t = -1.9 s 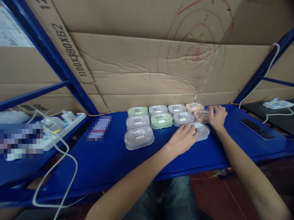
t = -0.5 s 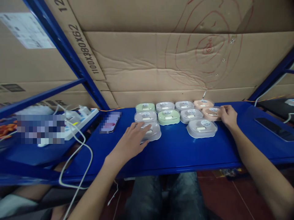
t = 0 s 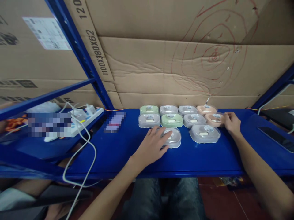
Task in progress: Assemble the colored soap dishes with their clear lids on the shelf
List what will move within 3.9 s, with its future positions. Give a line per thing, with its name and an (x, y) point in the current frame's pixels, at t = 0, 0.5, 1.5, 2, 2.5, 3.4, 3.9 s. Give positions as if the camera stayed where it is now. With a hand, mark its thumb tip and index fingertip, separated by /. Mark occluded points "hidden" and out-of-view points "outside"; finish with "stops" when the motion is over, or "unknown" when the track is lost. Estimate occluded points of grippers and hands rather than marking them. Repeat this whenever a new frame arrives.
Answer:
lavender soap dish with lid: (167, 138) (150, 134) stops
green soap dish with lid: (149, 110) (149, 110) (149, 110) (151, 109) (159, 117) (177, 134) (177, 137)
left hand: (167, 144)/(172, 133) (150, 139)/(154, 128) (152, 116)/(151, 111) (162, 107)/(151, 105) unknown

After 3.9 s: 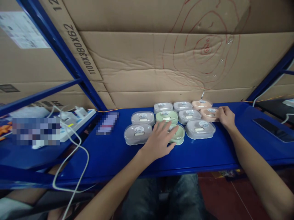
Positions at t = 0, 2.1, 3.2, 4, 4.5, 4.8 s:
green soap dish with lid: (172, 134) (173, 131) (170, 122) (166, 118) stops
lavender soap dish with lid: (164, 107) hidden (143, 108) stops
right hand: (219, 108)/(218, 109) (220, 108)/(218, 109) (156, 134)/(158, 118) (178, 134)/(178, 114) (193, 136)/(193, 122) (195, 138)/(197, 121)

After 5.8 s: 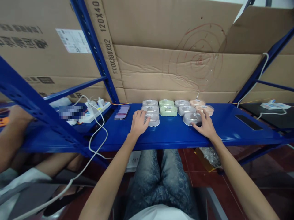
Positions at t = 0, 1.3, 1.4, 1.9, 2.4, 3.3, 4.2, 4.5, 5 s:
lavender soap dish shell: (192, 119) (192, 119) (192, 119) (192, 119) (193, 119) (192, 119) (185, 125) (179, 128) (178, 128)
clear soap dish lid: (193, 117) (192, 117) (193, 116) (192, 117) (192, 117) (192, 117) (185, 122) (179, 125) (181, 121)
left hand: (149, 116)/(148, 113) (147, 115)/(147, 113) (147, 115)/(148, 113) (146, 114)/(147, 113) (146, 114)/(147, 113) (146, 114)/(147, 113) (174, 131)/(175, 118) (179, 136)/(179, 119) (177, 137)/(172, 115)
right hand: (192, 122)/(198, 110) (189, 124)/(195, 112) (189, 124)/(195, 111) (189, 124)/(195, 111) (189, 124)/(195, 111) (189, 124)/(195, 112) (182, 131)/(184, 117) (177, 133)/(177, 119) (182, 125)/(181, 118)

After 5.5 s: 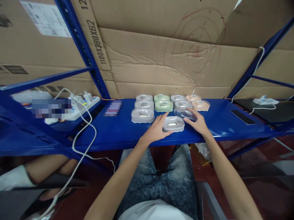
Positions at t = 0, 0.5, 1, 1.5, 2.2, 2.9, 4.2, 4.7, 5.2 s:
lavender soap dish shell: (173, 124) (171, 120) (170, 117) (170, 117) (171, 110) (169, 114) (184, 104) (183, 105) (182, 106)
clear soap dish lid: (185, 114) (193, 117) (191, 116) stops
cream soap dish base: hidden hidden hidden hidden hidden (162, 116) (171, 117) stops
left hand: (172, 132)/(170, 113) (168, 125)/(171, 121) (171, 123)/(171, 120) (168, 122)/(170, 117) (170, 117)/(161, 103) (173, 118)/(167, 109) (170, 125)/(169, 118) (167, 125)/(172, 120) (170, 124)/(172, 120)
right hand: (184, 119)/(186, 109) (192, 123)/(191, 114) (190, 121)/(189, 113) (174, 121)/(172, 117) (178, 115)/(175, 114) (178, 117)/(171, 112) (192, 108)/(186, 108) (189, 108)/(184, 106) (185, 109)/(182, 106)

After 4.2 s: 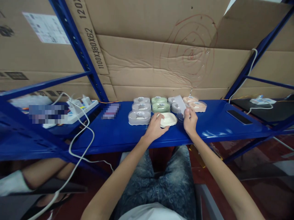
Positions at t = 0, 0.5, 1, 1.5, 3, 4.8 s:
lavender soap dish shell: (181, 105) (179, 106) (178, 108) (174, 124) (211, 119) (202, 117)
cream soap dish base: (167, 119) (167, 119) (166, 117) (163, 115) stops
left hand: (167, 126)/(165, 119) (164, 126)/(169, 122) (166, 125)/(168, 122) (158, 119)/(162, 115) (167, 129)/(168, 121) (169, 131)/(167, 122)
right hand: (187, 109)/(182, 109) (185, 110)/(180, 107) (180, 111)/(178, 107) (178, 131)/(174, 125) (214, 124)/(212, 121) (188, 108)/(198, 101)

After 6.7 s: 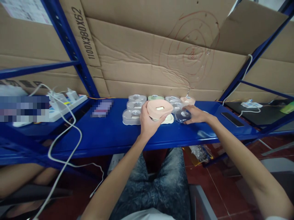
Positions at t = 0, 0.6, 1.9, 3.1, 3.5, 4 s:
peach soap dish shell: (159, 109) (161, 110) (162, 111) (183, 98) (193, 104) (199, 106)
cream soap dish base: (157, 119) (157, 119) hidden (165, 113) (167, 115) (165, 116)
left hand: (166, 114)/(150, 101) (166, 116)/(152, 102) (167, 117)/(155, 103) (169, 118)/(158, 109) (167, 123)/(163, 117) (163, 121)/(163, 116)

